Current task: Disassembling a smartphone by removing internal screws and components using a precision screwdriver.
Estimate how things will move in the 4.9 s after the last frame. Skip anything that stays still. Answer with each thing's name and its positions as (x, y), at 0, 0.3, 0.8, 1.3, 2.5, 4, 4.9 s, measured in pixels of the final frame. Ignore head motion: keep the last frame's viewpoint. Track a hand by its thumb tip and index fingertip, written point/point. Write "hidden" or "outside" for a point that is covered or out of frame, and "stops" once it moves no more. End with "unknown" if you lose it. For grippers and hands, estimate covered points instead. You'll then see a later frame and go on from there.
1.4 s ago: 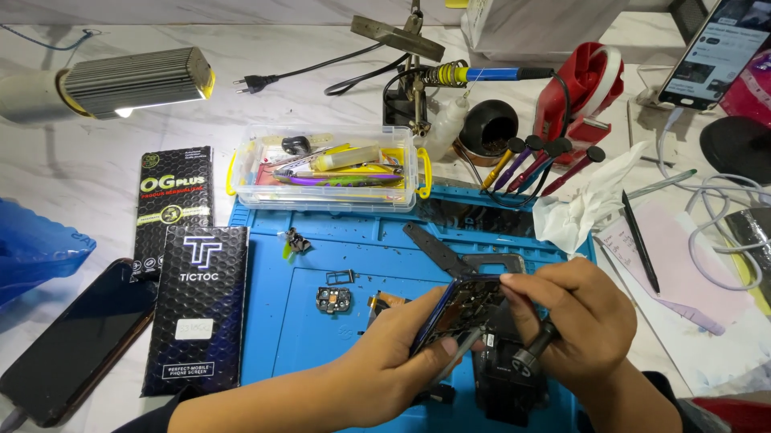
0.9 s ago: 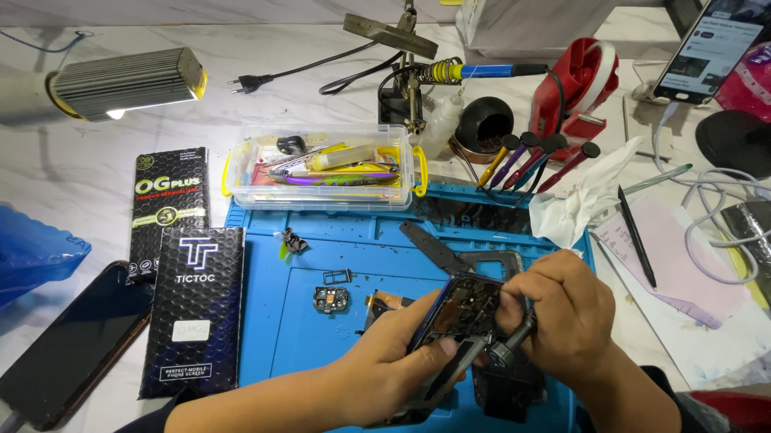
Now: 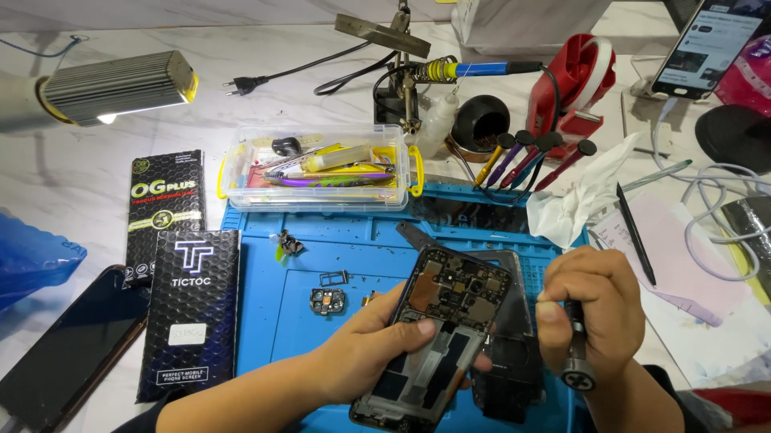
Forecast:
dark metal precision screwdriver: (576, 337) (559, 335) (537, 340) (513, 339) (588, 343) (552, 331) (540, 338)
left hand: (436, 319)/(473, 304) (437, 330)/(467, 299) (450, 355)/(472, 295) (447, 343)/(479, 314) (426, 335)/(464, 288) (417, 324)/(449, 289) (419, 328)/(451, 290)
right hand: (549, 296)/(549, 296) (517, 283)/(523, 268) (504, 285)/(504, 279) (495, 295)/(508, 295) (567, 306)/(542, 291) (503, 287)/(505, 267) (507, 299)/(474, 305)

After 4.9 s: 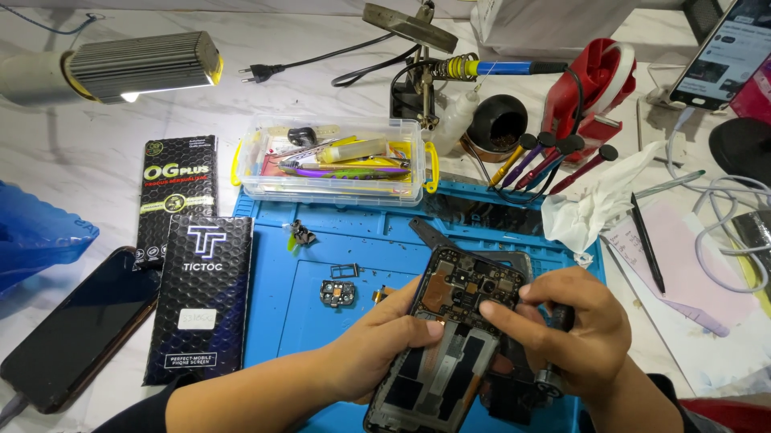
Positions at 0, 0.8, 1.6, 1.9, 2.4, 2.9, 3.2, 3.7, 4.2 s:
opened smartphone with exposed circuit board: (446, 343) (443, 337) (349, 215) (344, 219) (262, 180) (343, 224) (383, 288) (401, 306) (385, 287)
dark metal precision screwdriver: (557, 339) (578, 335) (462, 321) stops
purple and green toothbrush: (349, 171) (349, 171) (349, 171) (349, 171) (349, 171) (349, 171) (349, 171) (317, 169) (407, 116)
left hand: (437, 323)/(468, 287) (447, 332)/(471, 281) (307, 190)/(365, 165) (289, 193)/(362, 161) (151, 166)/(208, 125) (290, 177)/(375, 180) (343, 221)/(437, 256) (369, 238)/(449, 260) (328, 232)/(440, 238)
right hand: (526, 298)/(493, 303) (544, 296)/(537, 275) (585, 254)/(594, 257) (660, 277)/(657, 272) (467, 309)/(463, 304) (433, 180)/(413, 174) (364, 172)/(358, 166) (363, 165)/(353, 165) (475, 134)/(447, 98)

